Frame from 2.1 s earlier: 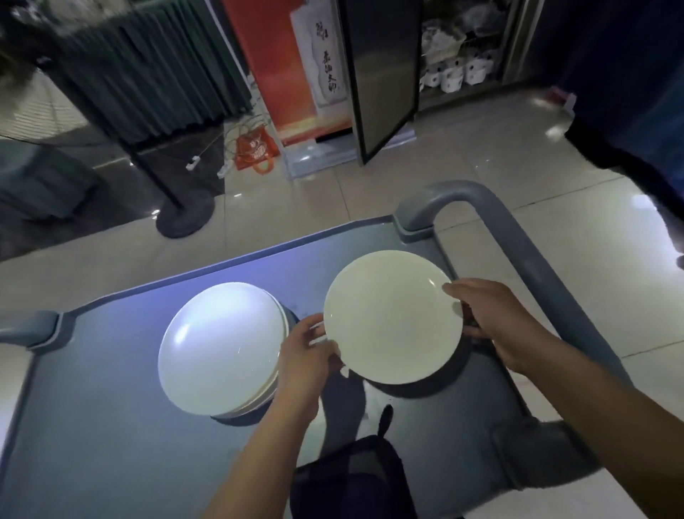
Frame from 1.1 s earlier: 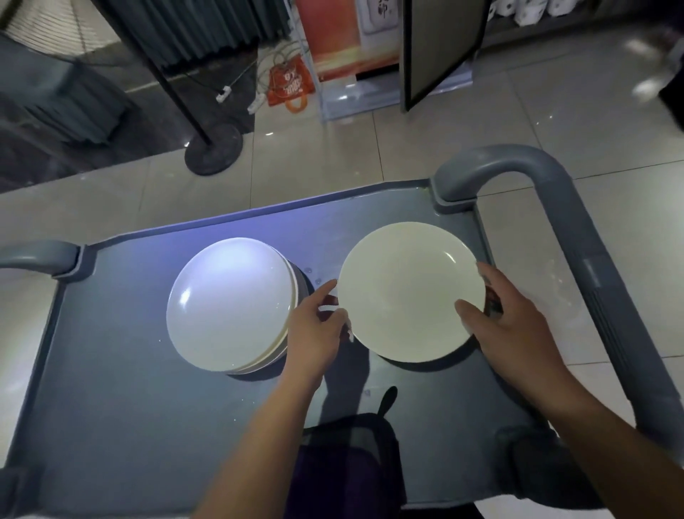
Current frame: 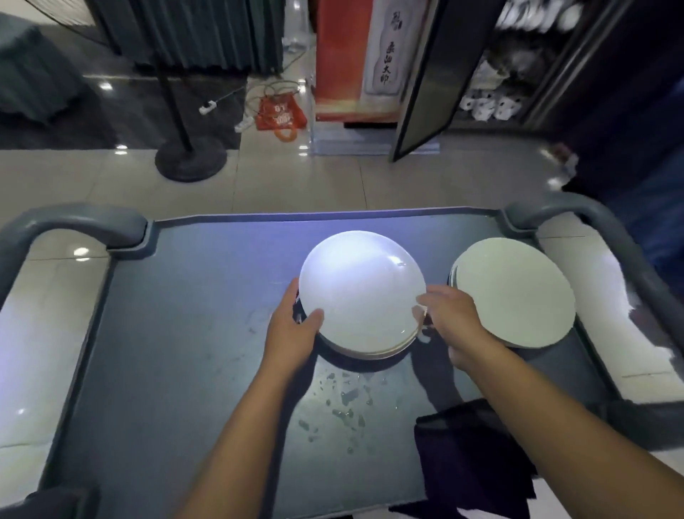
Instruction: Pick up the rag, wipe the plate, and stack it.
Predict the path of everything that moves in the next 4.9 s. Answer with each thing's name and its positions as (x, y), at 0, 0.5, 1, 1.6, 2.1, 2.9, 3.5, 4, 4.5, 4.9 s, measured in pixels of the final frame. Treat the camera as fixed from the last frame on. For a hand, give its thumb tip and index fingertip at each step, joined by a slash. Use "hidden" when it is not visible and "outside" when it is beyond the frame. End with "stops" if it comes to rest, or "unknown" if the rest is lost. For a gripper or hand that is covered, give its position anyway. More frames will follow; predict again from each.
white round plate: (362, 290) (365, 238) (370, 278) (348, 314) (344, 322) (407, 281) (374, 284) (383, 308) (527, 357) (512, 336)
purple rag with gray trim: (476, 460) (476, 460) (476, 460) (469, 451) (469, 443) (461, 231) (395, 360) (537, 290) (521, 255) (574, 369)
left hand: (318, 309)/(308, 274) (308, 274)/(308, 218) (334, 342)/(324, 277) (320, 365)/(315, 306) (310, 373)/(306, 316) (378, 334)/(359, 233) (330, 327)/(326, 283) (353, 385)/(307, 291) (493, 416)/(505, 337) (524, 423)/(459, 316)
right hand: (420, 305)/(416, 307) (417, 259)/(418, 257) (448, 308)/(453, 285) (460, 516)/(447, 463) (466, 492)/(456, 449) (482, 189)/(465, 180) (386, 342)/(358, 361) (567, 259)/(535, 261) (525, 327)/(470, 256) (582, 427)/(554, 382)

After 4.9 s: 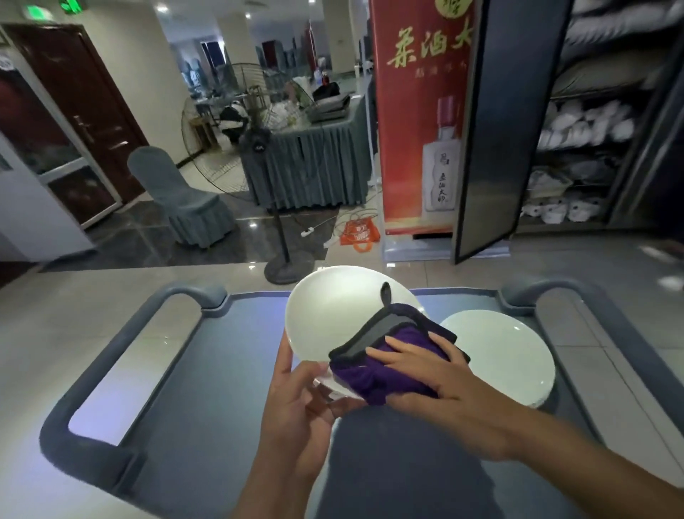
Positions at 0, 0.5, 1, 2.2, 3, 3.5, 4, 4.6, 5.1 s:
white round plate: (356, 330) (382, 346) (375, 369) (365, 344) (318, 341) (296, 344) (244, 335) (257, 328) (231, 320)
purple rag with gray trim: (393, 353) (500, 334) (373, 306) (408, 314) (296, 354) (317, 356) (329, 347) (190, 306) (154, 332)
left hand: (337, 372)/(318, 311) (354, 370)/(338, 315) (346, 406)/(336, 333) (342, 362)/(325, 310) (301, 346)/(304, 317) (250, 352)/(260, 311) (224, 375)/(247, 318) (255, 388)/(266, 321) (198, 319)/(252, 317)
right hand: (384, 387)/(362, 351) (494, 309)/(484, 302) (360, 336)/(346, 304) (429, 325)/(417, 323) (333, 409)/(312, 349) (341, 336)/(357, 320) (365, 309)/(377, 307) (245, 280)/(243, 285) (215, 398)/(191, 353)

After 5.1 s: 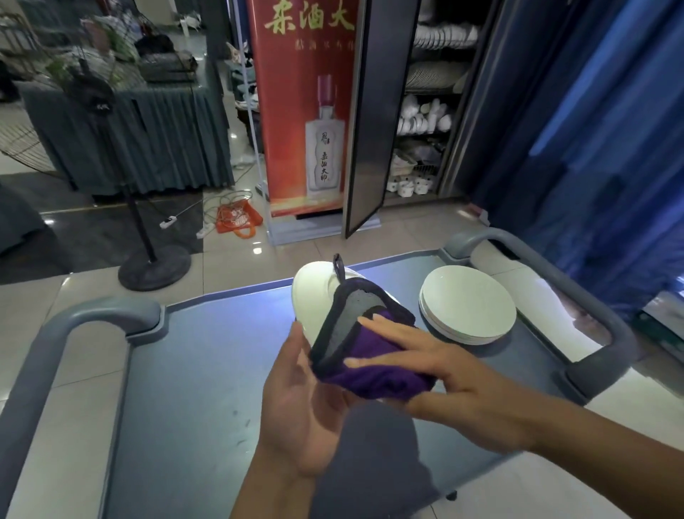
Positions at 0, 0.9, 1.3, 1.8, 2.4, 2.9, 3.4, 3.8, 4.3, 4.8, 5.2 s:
white round plate: (344, 316) (370, 324) (408, 341) (359, 357) (340, 324) (346, 313) (364, 332) (360, 332) (361, 317) (357, 345) (399, 337)
purple rag with gray trim: (369, 342) (490, 366) (446, 261) (338, 288) (400, 315) (453, 389) (385, 293) (416, 328) (492, 382) (420, 354) (481, 362)
left hand: (312, 324)/(353, 307) (325, 334)/(343, 299) (392, 365)/(381, 312) (340, 383)/(340, 326) (324, 343)/(310, 301) (343, 343)/(319, 293) (365, 368)/(362, 312) (335, 369)/(330, 306) (325, 362)/(318, 300) (328, 344)/(336, 320) (368, 329)/(352, 302)
right hand: (388, 406)/(346, 364) (498, 333)/(482, 325) (452, 283)/(434, 249) (336, 298)/(314, 286) (389, 317)/(384, 292) (468, 354)/(457, 350) (363, 318)/(354, 278) (418, 387)/(393, 337) (509, 351)/(493, 346) (415, 411)/(406, 340) (465, 337)/(453, 315)

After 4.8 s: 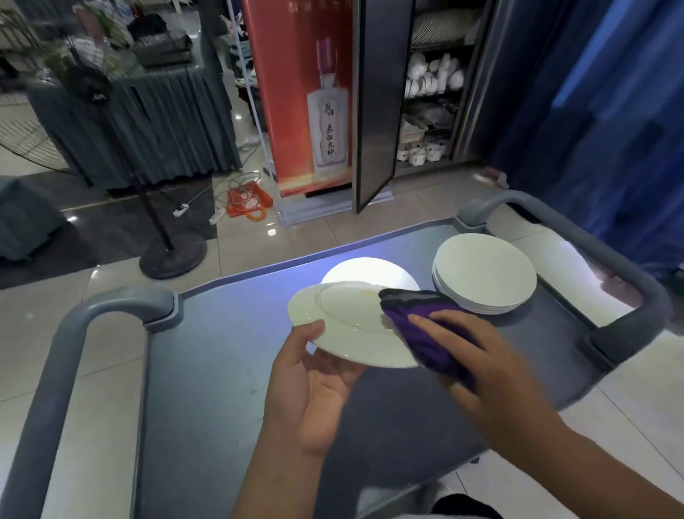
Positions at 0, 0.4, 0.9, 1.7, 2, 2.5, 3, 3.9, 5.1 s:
white round plate: (361, 324) (405, 314) (416, 316) (347, 311) (361, 312) (426, 329) (385, 319) (408, 308) (490, 268)
purple rag with gray trim: (430, 330) (489, 336) (508, 352) (395, 322) (454, 363) (435, 294) (392, 357) (498, 390) (497, 400)
left hand: (331, 325)/(339, 299) (372, 307)/(355, 280) (383, 357)/(381, 307) (343, 356)/(314, 286) (357, 360)/(320, 288) (427, 380)/(394, 295) (364, 350)/(339, 299) (398, 339)/(393, 316) (465, 275)/(461, 262)
right hand: (427, 387)/(414, 316) (478, 310)/(465, 287) (500, 306)/(492, 300) (391, 360)/(370, 331) (448, 335)/(426, 332) (421, 262)/(413, 272) (388, 403)/(366, 368) (491, 415)/(482, 388) (524, 236)/(519, 243)

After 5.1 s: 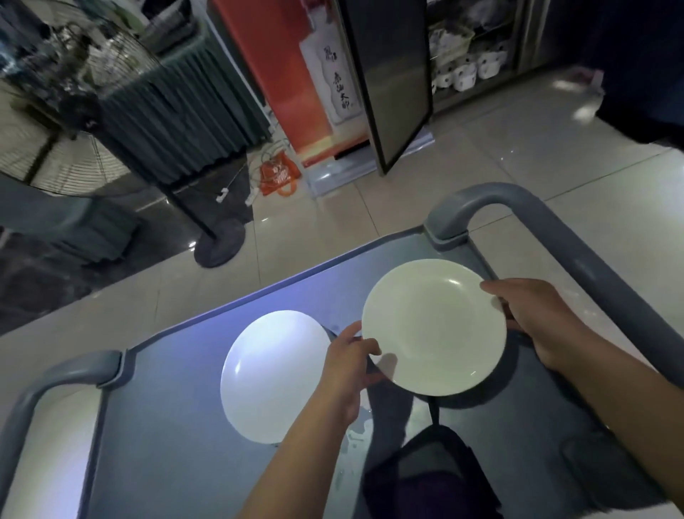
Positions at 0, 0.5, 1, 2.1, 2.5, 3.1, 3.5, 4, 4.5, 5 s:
white round plate: (278, 375) (278, 375) (278, 375) (273, 378) (249, 344) (217, 336) (179, 368) (210, 415) (216, 417) (216, 443)
purple rag with gray trim: (430, 479) (430, 479) (430, 479) (430, 479) (430, 479) (430, 479) (430, 479) (430, 479) (434, 500) (421, 489)
left hand: (376, 355)/(384, 327) (372, 361)/(387, 333) (292, 367)/(272, 333) (226, 403)/(224, 367) (207, 393)/(176, 344) (153, 409)/(101, 374) (170, 444)/(135, 394) (194, 483)/(186, 435) (199, 486)/(192, 441) (207, 517)/(191, 487)
right hand: (479, 285)/(479, 290) (484, 291)/(480, 285) (365, 373)/(363, 327) (296, 363)/(311, 356) (292, 342)/(310, 333) (265, 319)/(269, 310) (253, 330)/(254, 318) outside/(419, 514) (438, 497)/(430, 493) outside/(406, 501)

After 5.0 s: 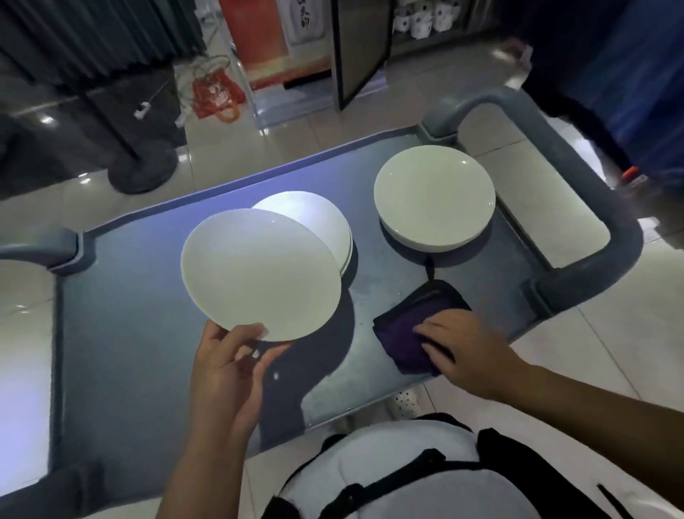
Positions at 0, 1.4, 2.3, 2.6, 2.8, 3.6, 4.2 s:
white round plate: (261, 275) (326, 208) (415, 128) (364, 105) (367, 69) (279, 159) (283, 209)
purple rag with gray trim: (421, 327) (435, 207) outside (303, 30) (296, 120) (435, 210) (167, 118)
left hand: (264, 330)/(250, 301) (299, 294)/(253, 217) (394, 224)/(312, 58) (349, 237)/(239, 64) (360, 218)/(284, 64) (257, 264)/(133, 179) (246, 288)/(148, 185)
right hand: (426, 347)/(416, 329) (436, 170)/(430, 166) outside (319, 148)/(218, 9) (313, 215)/(255, 124) (468, 155)/(443, 148) (196, 226)/(53, 94)

